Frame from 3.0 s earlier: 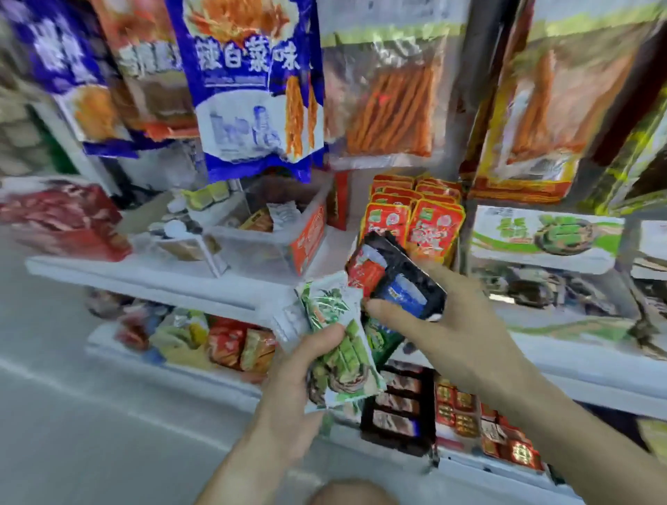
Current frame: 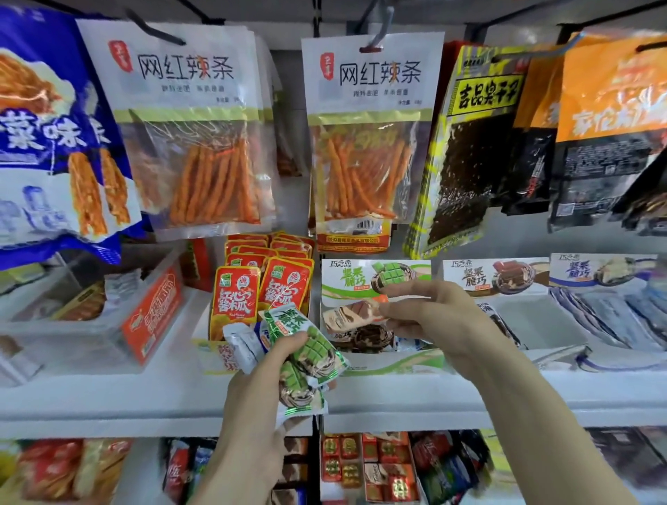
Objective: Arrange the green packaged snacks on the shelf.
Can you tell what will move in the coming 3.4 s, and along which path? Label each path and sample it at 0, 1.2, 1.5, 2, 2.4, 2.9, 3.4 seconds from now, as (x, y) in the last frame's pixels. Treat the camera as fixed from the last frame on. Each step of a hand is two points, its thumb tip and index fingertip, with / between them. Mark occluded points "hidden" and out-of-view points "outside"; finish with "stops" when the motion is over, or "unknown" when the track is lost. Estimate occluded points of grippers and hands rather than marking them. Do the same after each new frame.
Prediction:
bunch of green snack packets: hidden (192, 423) (193, 420) (196, 418) (200, 416) (205, 414) (375, 310)
small tan and orange chocolate bar: (354, 313) (311, 494) (315, 493) (285, 456) (277, 450) (273, 462) hidden
brown and white snack packet: hidden (117, 407) (119, 407) (123, 407) (126, 407) (131, 407) (319, 286)
right hand: (381, 310)/(382, 300) outside/(344, 488) (343, 496)/(342, 476) (310, 453)/(300, 445) (299, 455)/(292, 450) (332, 477)/(301, 464) (398, 290)/(405, 278)

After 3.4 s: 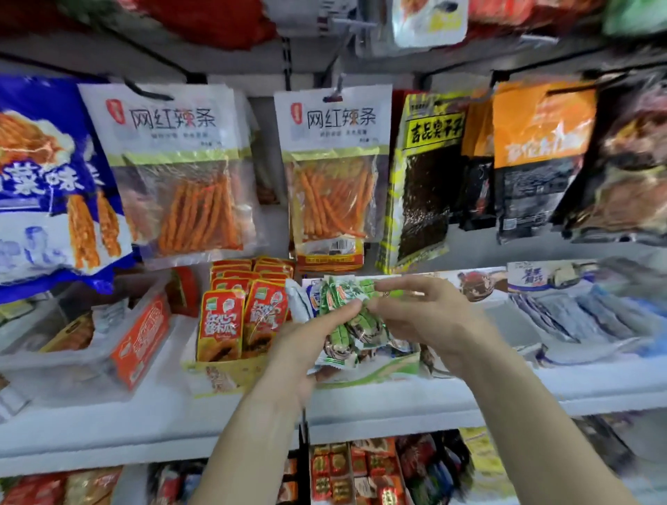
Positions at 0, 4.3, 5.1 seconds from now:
bunch of green snack packets: (349, 321) (339, 343) (338, 340)
brown and white snack packet: (298, 302) (300, 324) (299, 320)
pale blue and white snack packet: hidden (396, 332) (405, 313)
left hand: (365, 293)/(338, 311) (371, 322)/(347, 338) (363, 322)/(329, 332)
right hand: (368, 301)/(375, 290) (494, 327)/(491, 330) (421, 290)/(418, 297)

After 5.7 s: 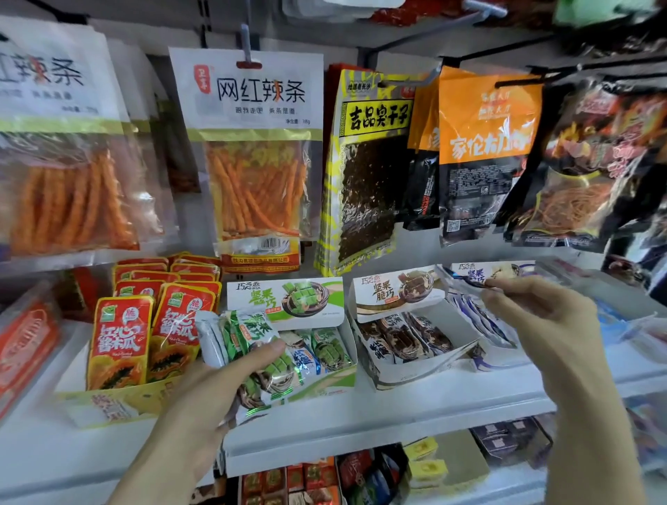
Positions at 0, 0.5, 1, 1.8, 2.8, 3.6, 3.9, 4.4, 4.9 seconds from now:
bunch of green snack packets: (261, 359) (238, 349) (213, 355) (257, 341) (170, 360) (286, 335) (303, 352) stops
brown and white snack packet: (210, 338) (190, 330) (168, 332) (213, 322) (130, 333) (197, 341) (172, 335) (199, 339) (255, 351)
bunch of blue and white snack packets: (302, 358) (298, 349) (295, 340) (345, 318) (286, 321) (344, 320) (325, 327) (323, 314) (383, 307)
blue-edged chocolate snack packet: hidden hidden (269, 358) hidden hidden (249, 346) (226, 345) (257, 348) (334, 325)
left hand: (264, 331)/(234, 345) (273, 343)/(279, 334) (219, 353)/(203, 341) (293, 324)/(279, 316) (181, 350)/(202, 375) (248, 341)/(248, 336) (222, 337)/(223, 332) (258, 338)/(250, 337) (253, 320)/(282, 313)
right hand: (480, 296)/(484, 288) (297, 369)/(279, 347) (304, 348)/(290, 322) (330, 322)/(333, 315) (266, 355)/(295, 341) (295, 341)/(321, 330) (293, 352)/(328, 340) (276, 332)/(304, 326) (334, 331)/(345, 313)

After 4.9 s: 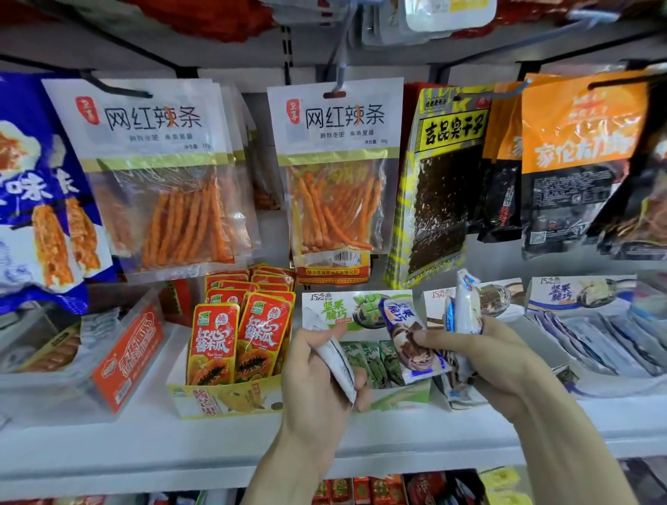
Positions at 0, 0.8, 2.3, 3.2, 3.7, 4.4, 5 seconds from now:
brown and white snack packet: (333, 359) (362, 355) (468, 347) (472, 352) stops
bunch of blue and white snack packets: (464, 323) (470, 332) (661, 363) (595, 348) (543, 358) (629, 382) (648, 398)
blue-edged chocolate snack packet: (410, 338) (418, 342) (585, 353) (526, 353) (497, 352) (597, 369) (606, 390)
left hand: (335, 330)/(358, 324) (378, 342)/(359, 335) (527, 410)/(500, 375) (539, 375)/(539, 363) (529, 362)/(513, 346) (646, 407)/(636, 385) outside/(626, 401)
right hand: (413, 345)/(420, 327) (422, 346)/(422, 329) (594, 357)/(609, 355) (543, 356)/(543, 349) (532, 342)/(526, 335) (616, 374)/(603, 379) (635, 356)/(656, 358)

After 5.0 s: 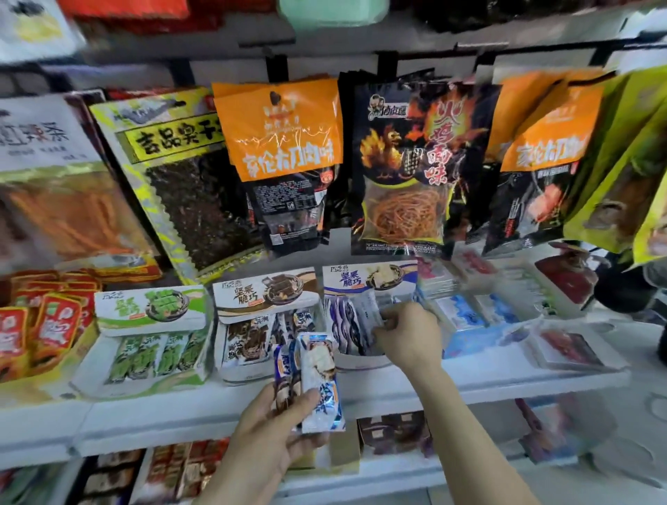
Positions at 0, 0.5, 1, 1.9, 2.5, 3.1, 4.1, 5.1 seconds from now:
bunch of blue and white snack packets: (320, 381) (332, 379) (357, 335) (389, 313) (407, 307) hidden hidden hidden
blue-edged chocolate snack packet: (285, 377) (290, 376) (322, 341) (334, 345) (334, 358) (342, 358) (346, 351) (342, 350)
left hand: (323, 407)/(316, 382) (334, 408)/(321, 382) (373, 351)/(337, 341) (372, 357)/(367, 351) (344, 371)/(340, 361) (347, 367)/(349, 353) (351, 361)/(356, 350) (348, 360)/(351, 350)
right hand: (385, 335)/(393, 338) (392, 335)/(398, 317) (359, 341)/(363, 336) (359, 337)/(368, 346) (407, 301)/(414, 297) (401, 323)/(397, 318) (395, 322)/(400, 318) (402, 318)/(409, 323)

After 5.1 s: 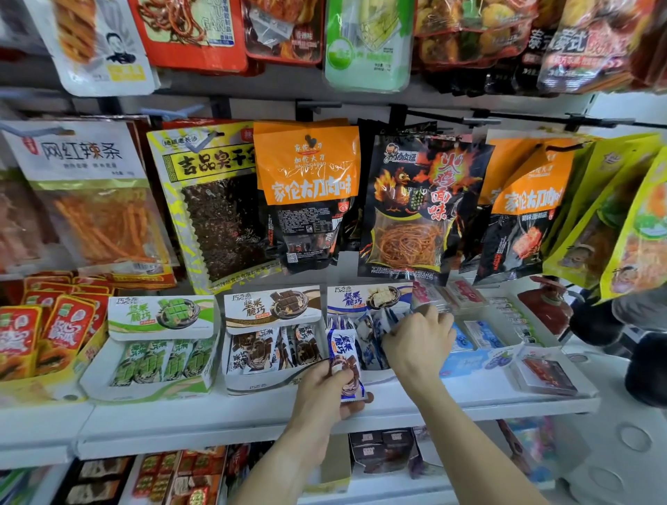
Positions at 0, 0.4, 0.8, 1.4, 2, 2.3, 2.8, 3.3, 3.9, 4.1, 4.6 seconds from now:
blue-edged chocolate snack packet: (346, 363) (323, 360) (326, 363) (363, 356) (382, 340) (382, 337) (374, 332) (381, 340) (375, 333) (367, 333) (366, 334)
left hand: (351, 374)/(353, 365) (326, 365)/(326, 357) (328, 367)/(328, 358) (368, 363)/(365, 353) (363, 356)/(356, 348) (372, 367)/(371, 340) (359, 368)/(352, 348) (371, 368)/(362, 333) (349, 400)/(351, 362) (341, 403)/(345, 367) (348, 385)/(349, 348)
right hand: (399, 338)/(405, 343) (371, 346)/(380, 359) (376, 335)/(379, 347) (373, 362)/(376, 364) (398, 341)/(401, 352) (394, 338)/(395, 340) (381, 346)/(378, 344) (435, 335)/(428, 332) (376, 348)/(388, 343) (374, 346)/(381, 340) (357, 349)/(371, 349)

